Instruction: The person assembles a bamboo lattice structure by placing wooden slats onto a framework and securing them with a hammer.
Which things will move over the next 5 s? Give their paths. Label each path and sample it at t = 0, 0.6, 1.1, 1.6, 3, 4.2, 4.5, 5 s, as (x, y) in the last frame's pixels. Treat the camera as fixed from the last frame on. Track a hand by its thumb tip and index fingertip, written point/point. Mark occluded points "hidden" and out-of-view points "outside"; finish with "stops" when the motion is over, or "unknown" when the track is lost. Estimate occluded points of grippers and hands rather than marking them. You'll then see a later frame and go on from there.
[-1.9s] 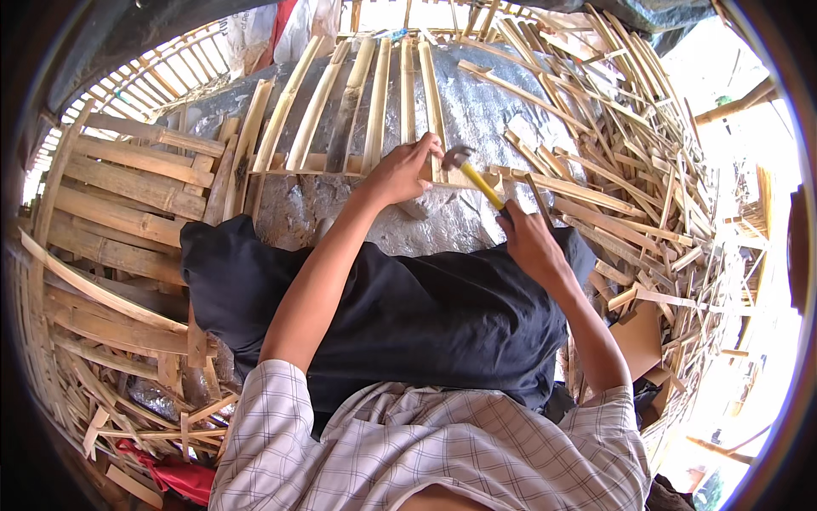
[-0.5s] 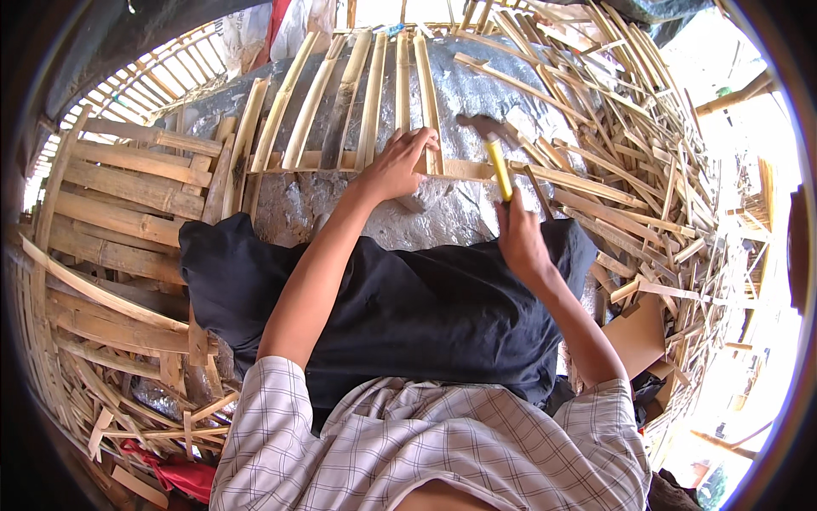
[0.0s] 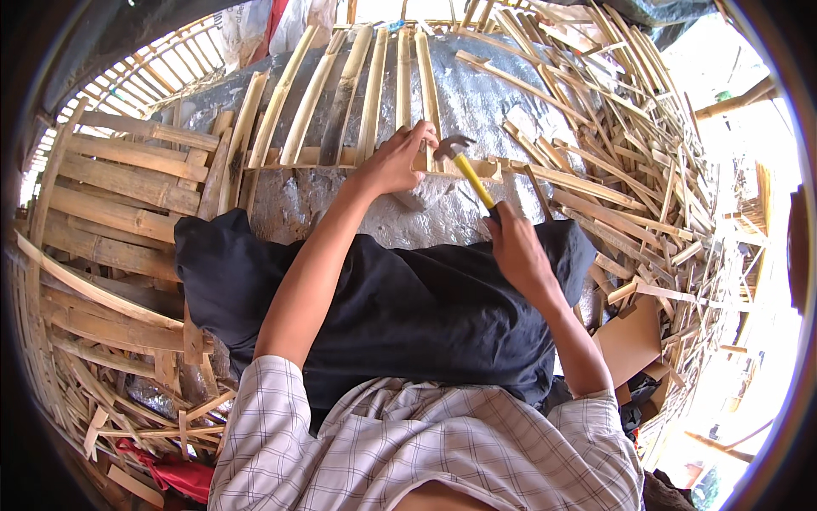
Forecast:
yellow-handled claw hammer: (476, 184) (490, 173) (469, 184) (489, 150) (464, 189) (447, 195) (451, 190) (445, 185)
left hand: (422, 172)/(432, 135) (418, 168)/(429, 134) (418, 170)/(426, 132) (415, 181)/(432, 140) (407, 200)/(432, 145) (388, 194)/(426, 139) (384, 188)/(416, 137) (377, 191)/(414, 139)
right hand: (489, 220)/(499, 214) (484, 211)/(495, 201) (487, 215)/(496, 210) (500, 191)/(508, 190) (477, 225)/(488, 218) (452, 228)/(461, 226) (455, 230)/(463, 228) (450, 222)/(460, 220)

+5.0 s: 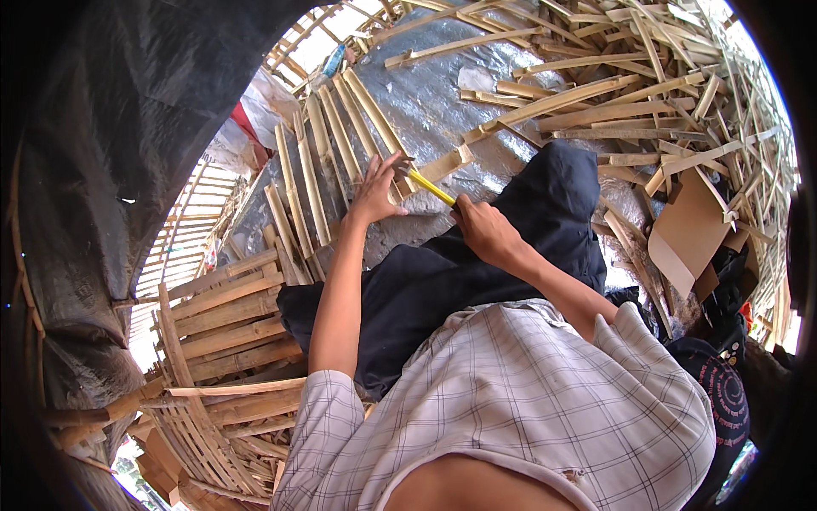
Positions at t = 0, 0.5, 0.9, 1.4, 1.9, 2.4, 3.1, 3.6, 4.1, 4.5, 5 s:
yellow-handled claw hammer: (435, 190) (440, 194) (444, 195) (475, 199) (514, 159) (529, 152) stops
left hand: (402, 214)/(402, 160) (405, 215)/(402, 161) (404, 214)/(406, 159) (394, 233)/(391, 192) (347, 245)/(327, 236) (459, 251)/(461, 217) (426, 246)/(434, 234) (355, 322)/(341, 302) stops
right hand: (456, 216)/(464, 208) (457, 220)/(465, 213) (462, 214)/(471, 209) (484, 231)/(494, 230) (512, 190)/(523, 198) (521, 180)/(523, 180) (521, 180)/(531, 184) stops

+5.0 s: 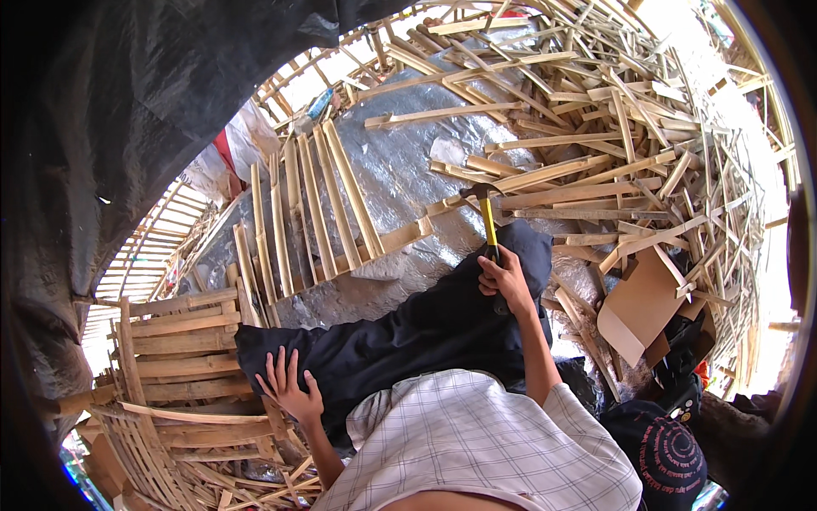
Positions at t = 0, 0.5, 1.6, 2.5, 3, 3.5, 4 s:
yellow-handled claw hammer: (490, 229) (490, 230) (489, 230) (402, 158) (404, 163) (401, 154) (398, 144)
left hand: (304, 372)/(294, 352) (304, 372)/(294, 352) (303, 371)/(294, 353) (304, 289)/(305, 289) (545, 79)/(553, 71) (545, 65)/(560, 58) (555, 29)/(566, 27)
right hand: (479, 258)/(490, 264) (479, 261)/(490, 264) (478, 262)/(489, 263) (400, 163)/(408, 179) (413, 165)/(415, 169) (449, 160)/(442, 156) (412, 164)/(411, 163)

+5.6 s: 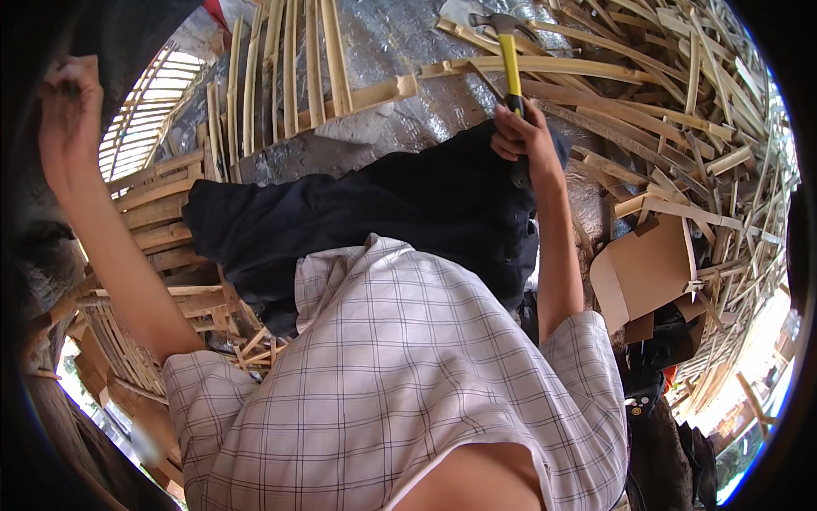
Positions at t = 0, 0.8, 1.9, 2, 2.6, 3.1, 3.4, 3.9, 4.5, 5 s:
yellow-handled claw hammer: (513, 79) (472, 205) (474, 215) (474, 215) (474, 215) (474, 215) (474, 215) (474, 215) (417, 179) (373, 153)
long bamboo slat with a darkened end: (70, 87) (232, 187) (324, 286) (325, 288) (263, 302) (301, 316) (279, 312) (209, 266) (229, 219) (229, 221)
right hand: (500, 108)/(510, 117) (497, 227)/(509, 219) (498, 341)/(502, 325) (505, 344)/(506, 335) (498, 310)/(495, 295) (486, 352)/(499, 342) (498, 320)/(498, 292) (560, 231)/(561, 236) (341, 194)/(321, 159) (297, 185)/(309, 174)

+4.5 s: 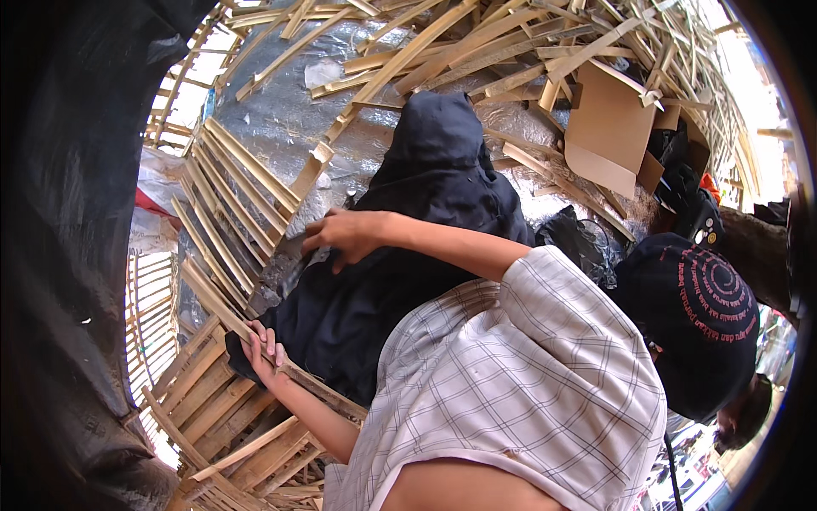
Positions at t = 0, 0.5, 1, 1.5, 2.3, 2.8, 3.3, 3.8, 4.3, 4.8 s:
yellow-handled claw hammer: (380, 213) (337, 220) (319, 200) (341, 186) (359, 175) (376, 166) (363, 160) (387, 158) (382, 163) (381, 166)
long bamboo slat with a darkened end: (266, 347) (264, 347) (264, 344) (253, 333) (252, 334) (264, 327) (258, 331) (269, 237) (252, 147) (260, 146)
left hand: (249, 336)/(250, 320) (249, 334)/(248, 320) (248, 334)/(249, 319) (258, 325)/(254, 307) (274, 324)/(262, 294) (274, 314)/(260, 292) (265, 313)/(256, 282) (270, 198)/(272, 181) (247, 132)/(240, 125) (255, 127)/(242, 129)
right hand: (338, 269)/(304, 254) (297, 282)/(302, 270) (300, 214)/(308, 203) (313, 205)/(333, 202) (328, 196)/(357, 188) (349, 173)/(372, 181) (366, 140)/(365, 128) (415, 149)/(417, 134) (410, 158)/(415, 139) (409, 162)/(414, 143)

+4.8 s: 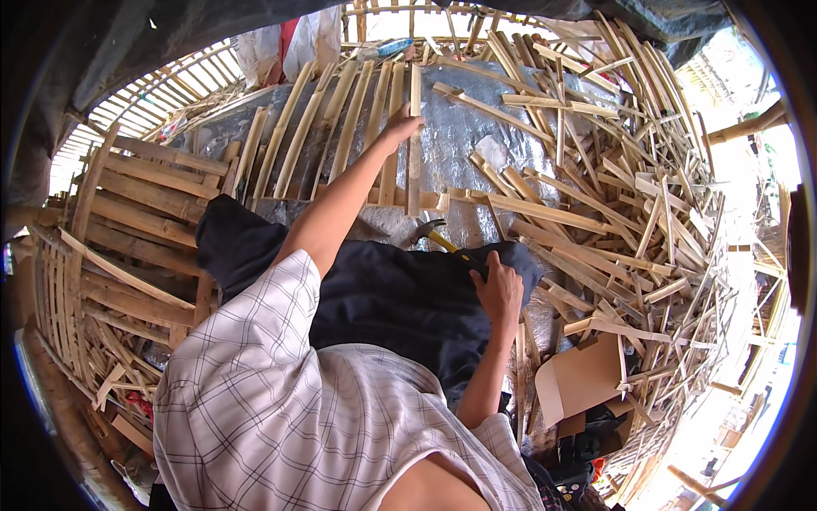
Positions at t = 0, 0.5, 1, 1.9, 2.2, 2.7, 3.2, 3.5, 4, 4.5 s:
long bamboo slat with a darkened end: (415, 135) (411, 133) (412, 132) (410, 133) (408, 132) (409, 130) (409, 127) (397, 128) stops
left hand: (422, 117)/(412, 104) (287, 162)/(281, 146) (303, 172)/(292, 153) (303, 172)/(293, 154) (335, 173)/(335, 149) (420, 214)/(413, 182) (419, 210)/(412, 180) (408, 197)/(399, 169) (358, 162)/(405, 151) (421, 196)/(441, 157)
right hand: (474, 272)/(492, 266) (473, 223)/(482, 210) (421, 182)/(429, 166) (431, 174)/(436, 172) (427, 172)/(436, 167) (430, 169)/(434, 171) (430, 167)/(433, 170) (456, 165)/(456, 166) (361, 224)/(352, 180) (449, 161)/(403, 151)

